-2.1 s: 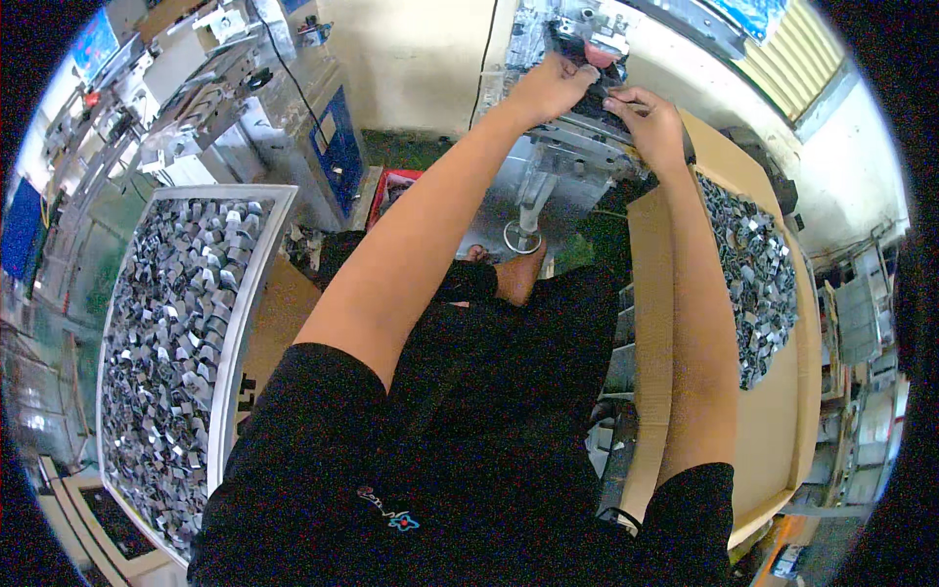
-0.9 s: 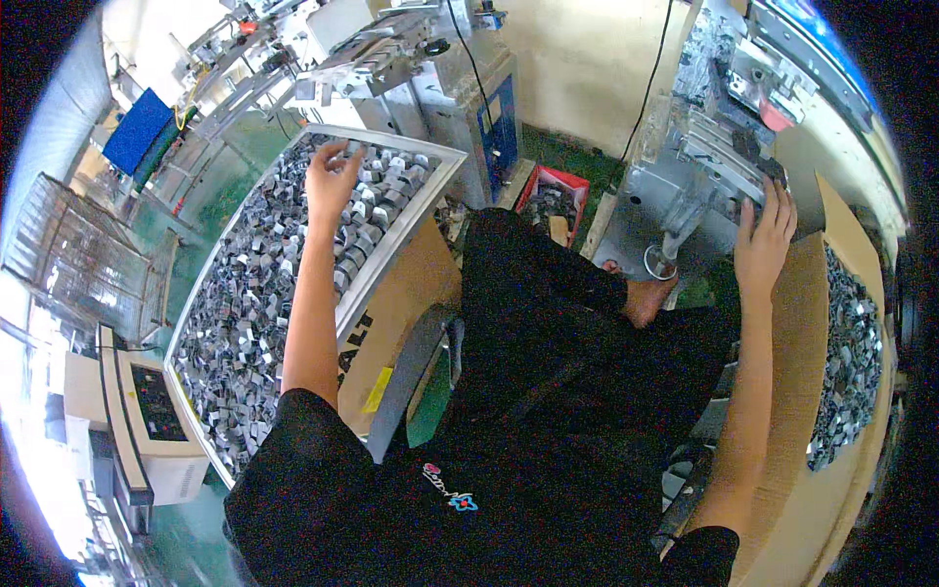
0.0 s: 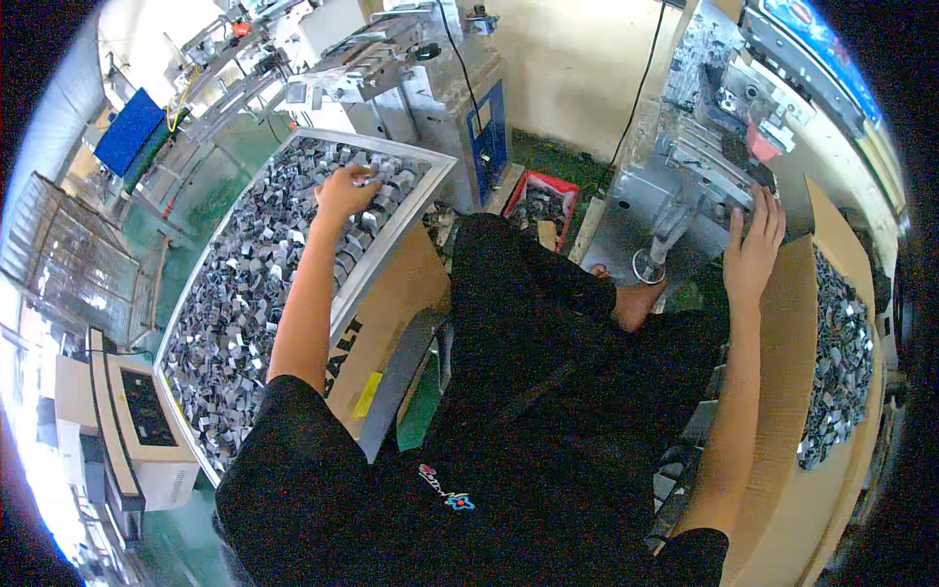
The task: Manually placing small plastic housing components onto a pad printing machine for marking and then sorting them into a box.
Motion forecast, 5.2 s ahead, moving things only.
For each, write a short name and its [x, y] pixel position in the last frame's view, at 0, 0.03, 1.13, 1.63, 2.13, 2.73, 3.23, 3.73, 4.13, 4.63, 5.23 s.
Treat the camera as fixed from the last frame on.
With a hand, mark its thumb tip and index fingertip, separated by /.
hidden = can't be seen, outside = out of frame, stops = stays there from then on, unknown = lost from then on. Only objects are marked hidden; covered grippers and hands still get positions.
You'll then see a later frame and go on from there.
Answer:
left hand: [378, 185]/[369, 173] [378, 185]/[368, 174] [500, 223]/[479, 229] [487, 215]/[471, 223] [685, 149]/[674, 132] [751, 178]/[732, 136] [745, 177]/[724, 134] [749, 182]/[729, 145] [752, 182]/[729, 140] [750, 178]/[727, 134] [753, 175]/[742, 143]
right hand: [741, 208]/[759, 186] [741, 208]/[759, 186] [832, 298]/[841, 288] [841, 306]/[845, 302] [848, 280]/[856, 288] [849, 282]/[853, 281] [838, 275]/[841, 274] [826, 278]/[829, 274] stops

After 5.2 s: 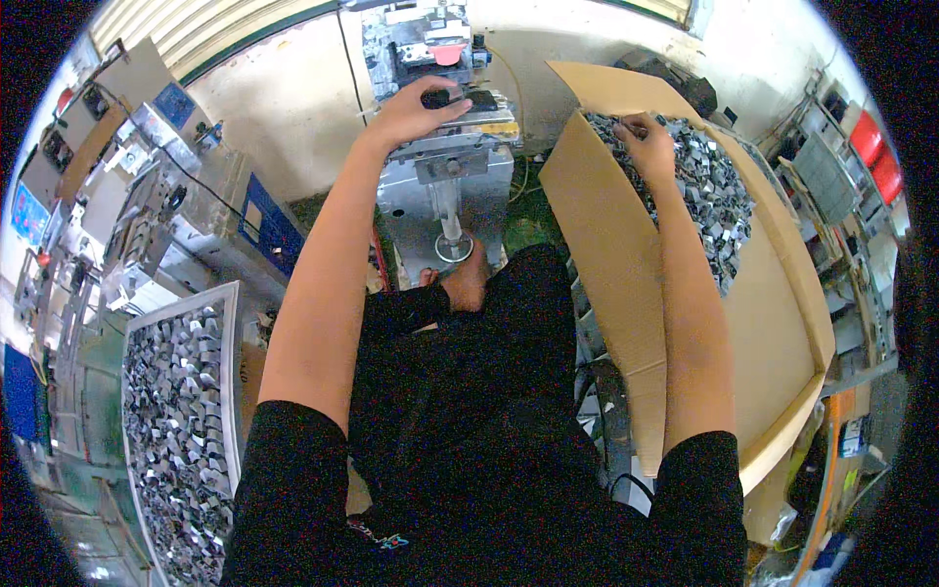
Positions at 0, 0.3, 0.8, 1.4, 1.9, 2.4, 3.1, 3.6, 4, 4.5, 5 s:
small gray plastic button housing: [456, 92] [461, 90] [433, 75] [428, 67] [210, 284] [168, 392] [177, 379] hidden hidden hidden hidden
small gray plastic button housing: [622, 128] [608, 98] [469, 86] [466, 79] hidden hidden hidden hidden [463, 93] stops
left hand: [470, 108]/[451, 86] [469, 94]/[450, 85] [436, 71]/[421, 73] [422, 71]/[407, 71] [197, 293]/[192, 283] [168, 398]/[160, 392] [180, 384]/[171, 377] [166, 376]/[161, 364] [231, 233]/[234, 212] [454, 85]/[447, 77] [459, 82]/[449, 85]
right hand: [616, 128]/[625, 123] [602, 106]/[608, 103] [461, 92]/[465, 83] [438, 93]/[457, 91] [465, 138]/[465, 107] [471, 143]/[470, 114] [475, 141]/[470, 113] [583, 89]/[583, 87] [640, 138]/[645, 134] [622, 143]/[632, 139] [667, 123]/[673, 126]

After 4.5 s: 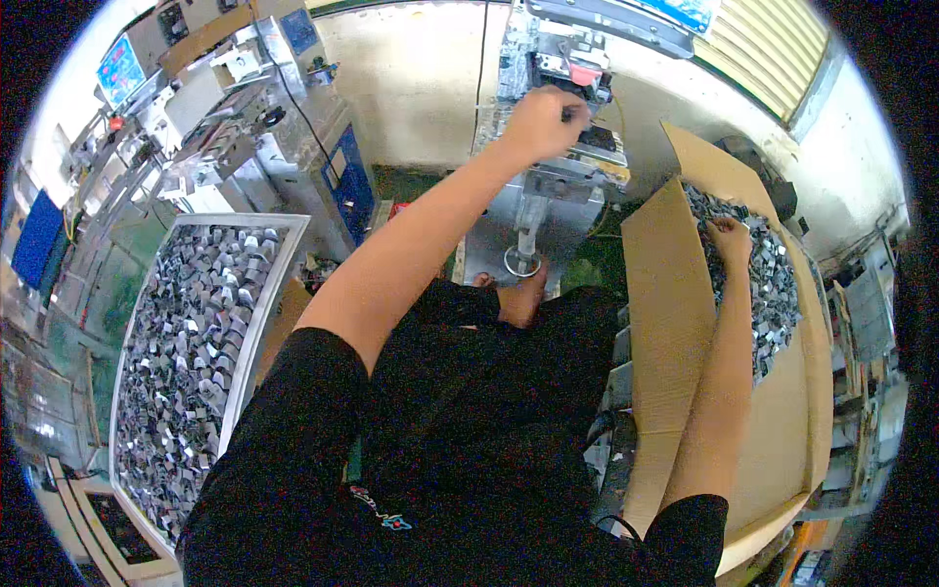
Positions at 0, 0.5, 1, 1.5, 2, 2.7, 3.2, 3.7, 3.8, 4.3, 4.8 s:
small gray plastic button housing: [582, 123] [582, 123] [582, 123] [582, 123] [582, 123] [582, 123] [582, 121] [571, 102] [570, 99] [582, 101] [528, 181]
small gray plastic button housing: hidden hidden hidden hidden hidden hidden [739, 212] [669, 157] [635, 144] [593, 121] hidden
left hand: [589, 115]/[583, 105] [592, 114]/[580, 113] [591, 125]/[577, 107] [594, 132]/[577, 113] [598, 148]/[572, 113] [598, 150]/[565, 114] [593, 143]/[571, 114] [576, 105]/[552, 97] [576, 103]/[550, 93] [582, 101]/[560, 98] [508, 193]/[496, 176]
right hand: [708, 222]/[717, 221] [752, 217]/[756, 222] [749, 207]/[744, 204] [754, 209]/[752, 212] [750, 211]/[750, 213] [749, 211]/[749, 213] [745, 210]/[744, 211] [671, 163]/[675, 161] [639, 152]/[642, 147] [592, 123]/[597, 119] [591, 139]/[592, 121]

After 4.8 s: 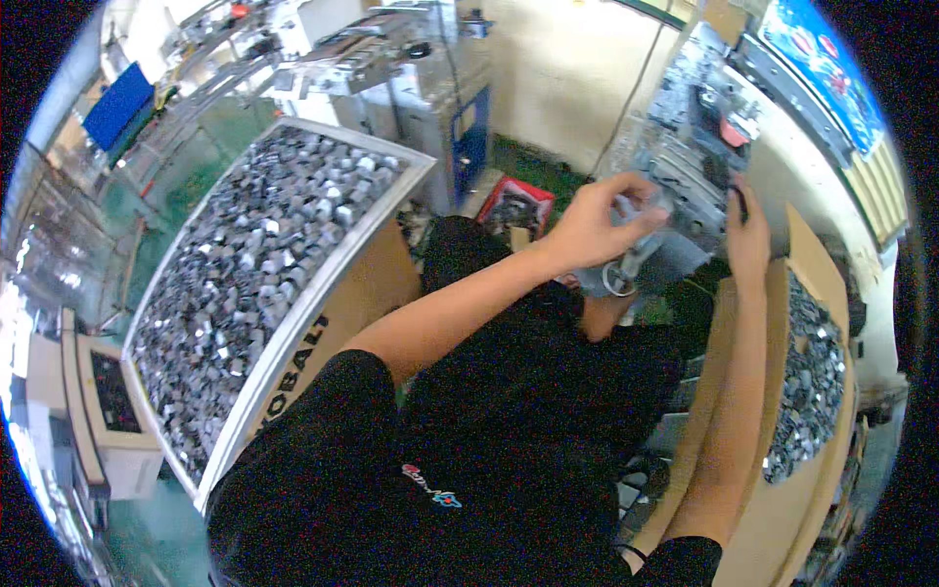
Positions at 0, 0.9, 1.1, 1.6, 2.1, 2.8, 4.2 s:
small gray plastic button housing: [659, 207] [308, 171] [321, 170] [334, 171] [330, 174] hidden hidden
left hand: [657, 217]/[648, 195] [312, 172]/[301, 164] [328, 173]/[314, 164] [340, 172]/[323, 166] [339, 174]/[325, 164] [315, 143]/[310, 147] [729, 160]/[720, 153]
right hand: [730, 194]/[734, 177] [722, 207]/[741, 179] [727, 220]/[739, 194] [732, 233]/[736, 203] [726, 230]/[737, 202] [798, 254]/[798, 247] [808, 303]/[819, 314]

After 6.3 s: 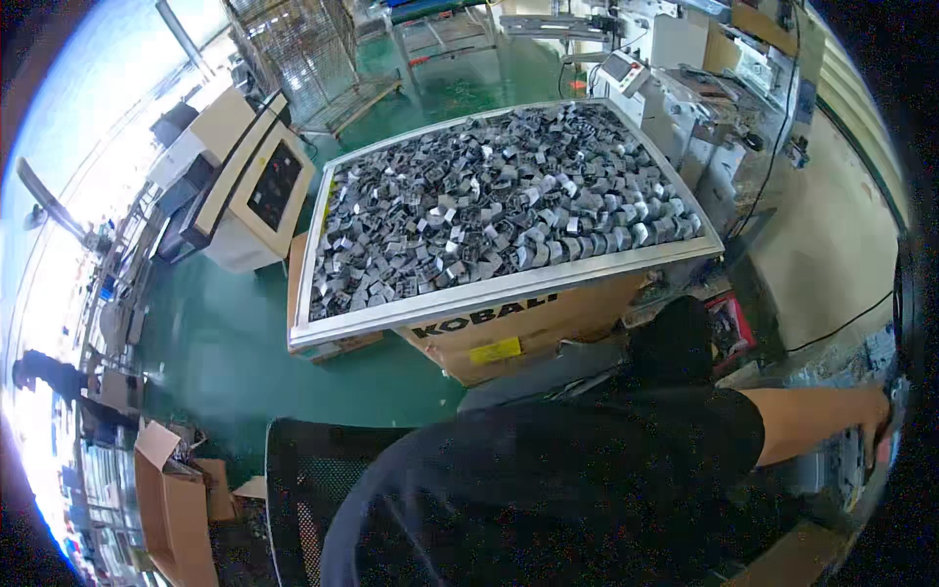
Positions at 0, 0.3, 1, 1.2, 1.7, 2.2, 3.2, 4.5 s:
left hand: [860, 448]/[874, 411] [863, 478]/[876, 446] [877, 382]/[881, 371] [868, 407]/[879, 398] [874, 381]/[882, 370] unknown

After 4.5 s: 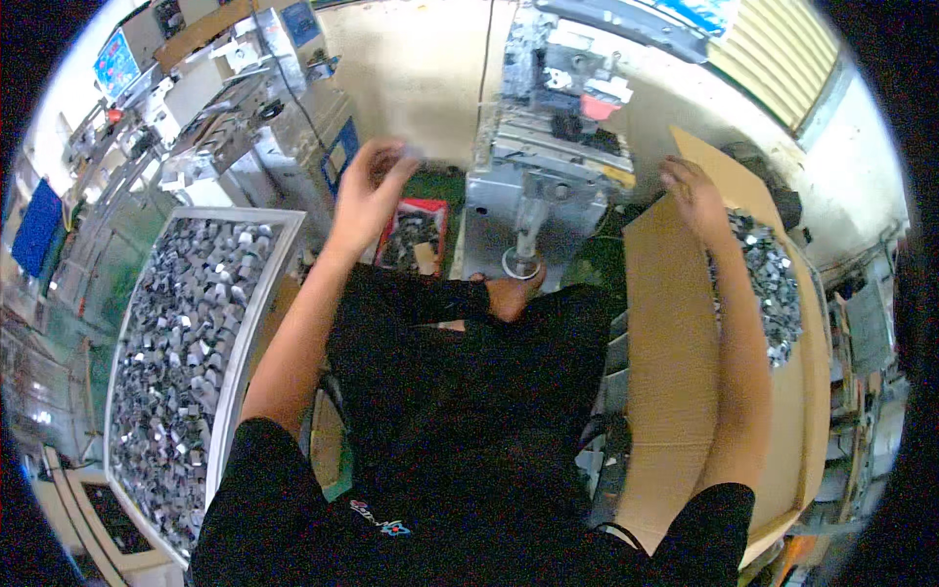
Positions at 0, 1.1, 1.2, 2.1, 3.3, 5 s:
small gray plastic button housing: [412, 153] [197, 298] [199, 298] [171, 343] hidden hidden
left hand: [409, 159]/[404, 146] [204, 303]/[191, 296] [203, 303]/[191, 295] [172, 352]/[162, 343] [213, 284]/[213, 268] [529, 325]/[529, 316]
right hand: [667, 178]/[667, 164] [681, 210]/[678, 188] [681, 210]/[678, 189] [682, 202]/[679, 185] [643, 221]/[655, 210] [723, 207]/[724, 216]

